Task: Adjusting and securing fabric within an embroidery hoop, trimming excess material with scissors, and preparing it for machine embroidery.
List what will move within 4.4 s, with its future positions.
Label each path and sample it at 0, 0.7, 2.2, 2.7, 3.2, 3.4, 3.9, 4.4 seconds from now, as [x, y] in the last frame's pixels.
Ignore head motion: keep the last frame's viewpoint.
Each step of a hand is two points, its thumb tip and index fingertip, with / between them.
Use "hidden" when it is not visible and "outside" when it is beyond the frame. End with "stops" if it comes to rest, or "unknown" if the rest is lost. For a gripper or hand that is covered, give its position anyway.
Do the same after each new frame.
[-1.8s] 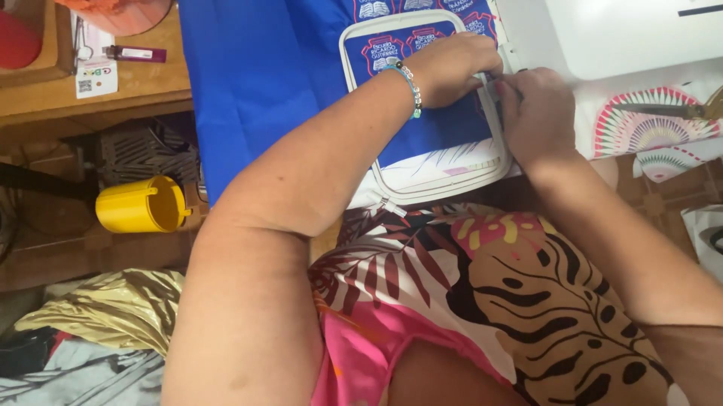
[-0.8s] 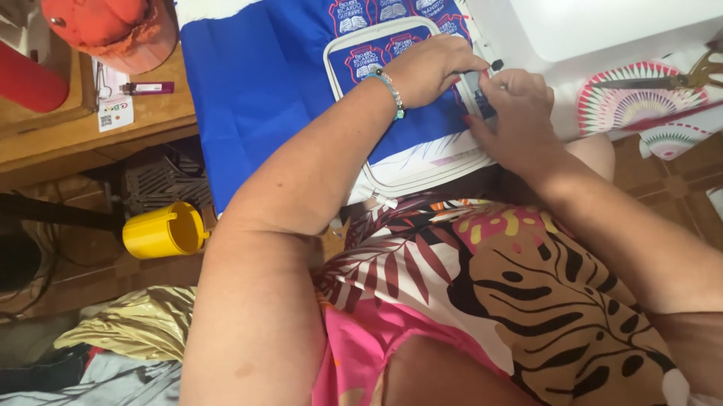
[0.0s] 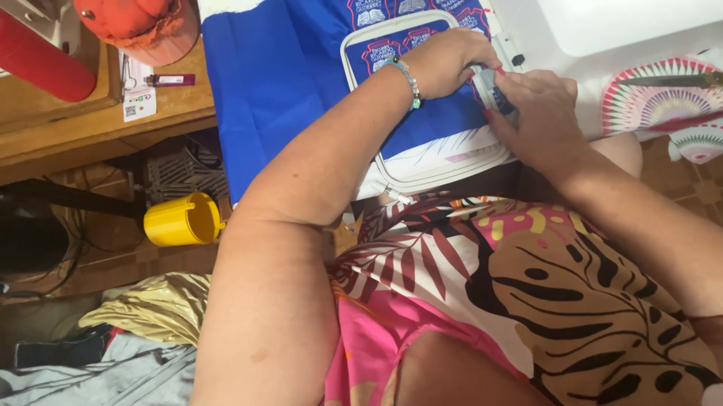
blue embroidered fabric with white backing: [322, 79] [322, 79] [322, 79] [322, 79] [322, 79] [322, 79] [322, 79] [389, 110]
small gray hoop clip: hidden hidden hidden hidden hidden [607, 33] [533, 76] [531, 114]
left hand: [471, 70]/[498, 70] [459, 68]/[502, 69] [446, 50]/[475, 53] [442, 47]/[472, 44] [438, 46]/[467, 45] [444, 43]/[465, 43] [455, 63]/[472, 48] [408, 80]/[414, 42]

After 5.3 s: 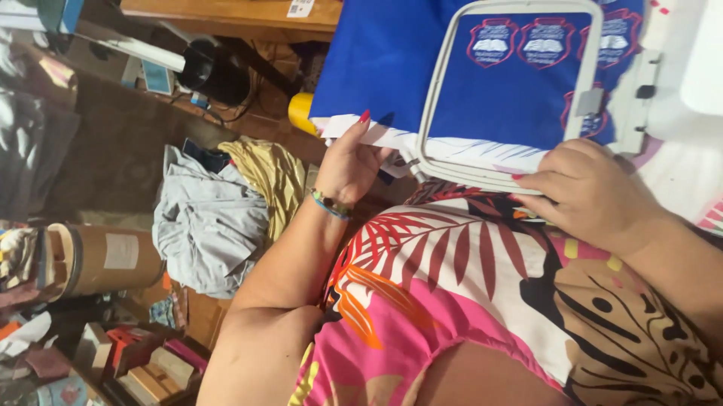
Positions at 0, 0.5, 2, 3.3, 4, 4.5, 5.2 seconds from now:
white plastic embroidery hoop: [511, 95] [513, 83] [490, 87] stops
small gray hoop clip: hidden hidden [481, 65] [410, 81] [407, 87] [416, 82] [416, 82]
left hand: [367, 117]/[370, 116] [437, 81]/[411, 103] [344, 110]/[326, 85] [399, 137]/[379, 85] [401, 126]/[396, 85] [384, 132]/[381, 123] [409, 164]/[417, 188]
right hand: [519, 196]/[523, 183] [567, 91]/[555, 71] [480, 73]/[466, 49] [422, 73]/[399, 78] [423, 82]/[400, 83] [461, 148]/[454, 136] [515, 183]/[499, 154]

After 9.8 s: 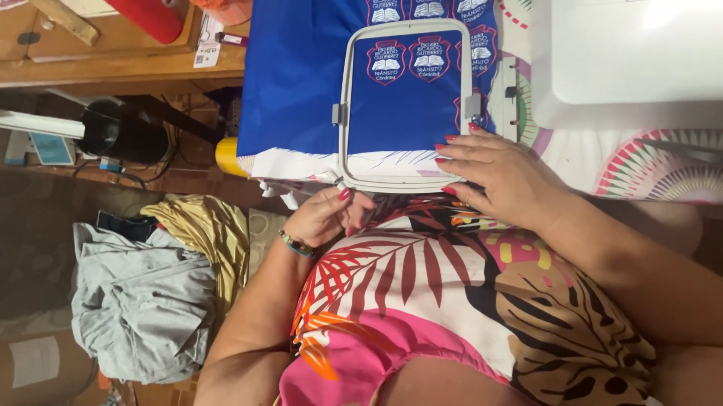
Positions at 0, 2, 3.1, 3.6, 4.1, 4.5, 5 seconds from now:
small gray hoop clip: hidden hidden [401, 89] [401, 89] [401, 89] [397, 70] [391, 45]
left hand: [348, 193]/[371, 203] [362, 112]/[350, 80] [358, 99]/[314, 56] [354, 95]/[325, 56] [349, 92]/[325, 53] [348, 94]/[332, 61] [347, 109]/[337, 67]

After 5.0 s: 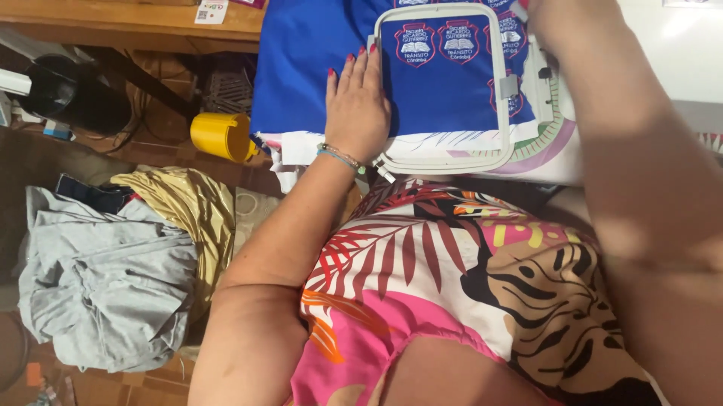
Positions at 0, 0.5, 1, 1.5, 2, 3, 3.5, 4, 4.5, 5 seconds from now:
white plastic embroidery hoop: [441, 88] [441, 88] [441, 88] [441, 88] [441, 88] [449, 94] [445, 113] [451, 113] [448, 98] [551, 70]
blue embroidered fabric with white backing: [398, 54] [398, 54] [398, 54] [398, 54] [398, 54] [433, 37] [428, 70] [447, 80] [451, 61] [521, 26]
small gray hoop clip: [428, 35] [424, 8] [449, 46] [402, 74] [373, 68] [391, 83] stops
left hand: [379, 95]/[375, 49] [382, 95]/[370, 49] [386, 116]/[391, 88] [391, 118]/[361, 84] [385, 107]/[360, 72] [369, 175]/[371, 188] [386, 171]/[379, 196] [400, 176]/[390, 204] [394, 177]/[373, 218] [483, 140]/[453, 174]
right hand: [521, 9]/[512, 19] [427, 4]/outside [462, 47]/[449, 36] [414, 68]/[393, 64] [389, 62]/[363, 66] [481, 199]/[475, 170] [512, 201]/[512, 229] [494, 184]/[508, 214] [507, 182]/[507, 205] [634, 172]/[625, 189]

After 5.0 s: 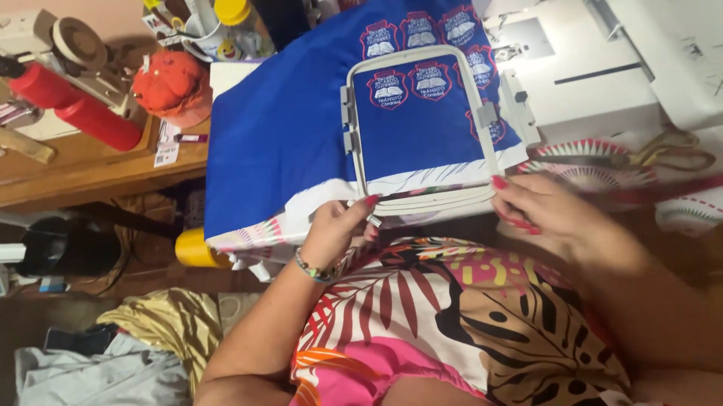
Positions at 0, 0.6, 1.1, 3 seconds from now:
white plastic embroidery hoop: [423, 131] [419, 137] [409, 133] [473, 86]
blue embroidered fabric with white backing: [352, 122] [360, 98] [368, 80] [372, 80]
left hand: [379, 199]/[366, 232] [363, 192]/[354, 241] [336, 180]/[326, 223] [417, 141]/[419, 178]
right hand: [508, 189]/[512, 204] [520, 20]/[512, 50] [520, 9]/[514, 37] unknown

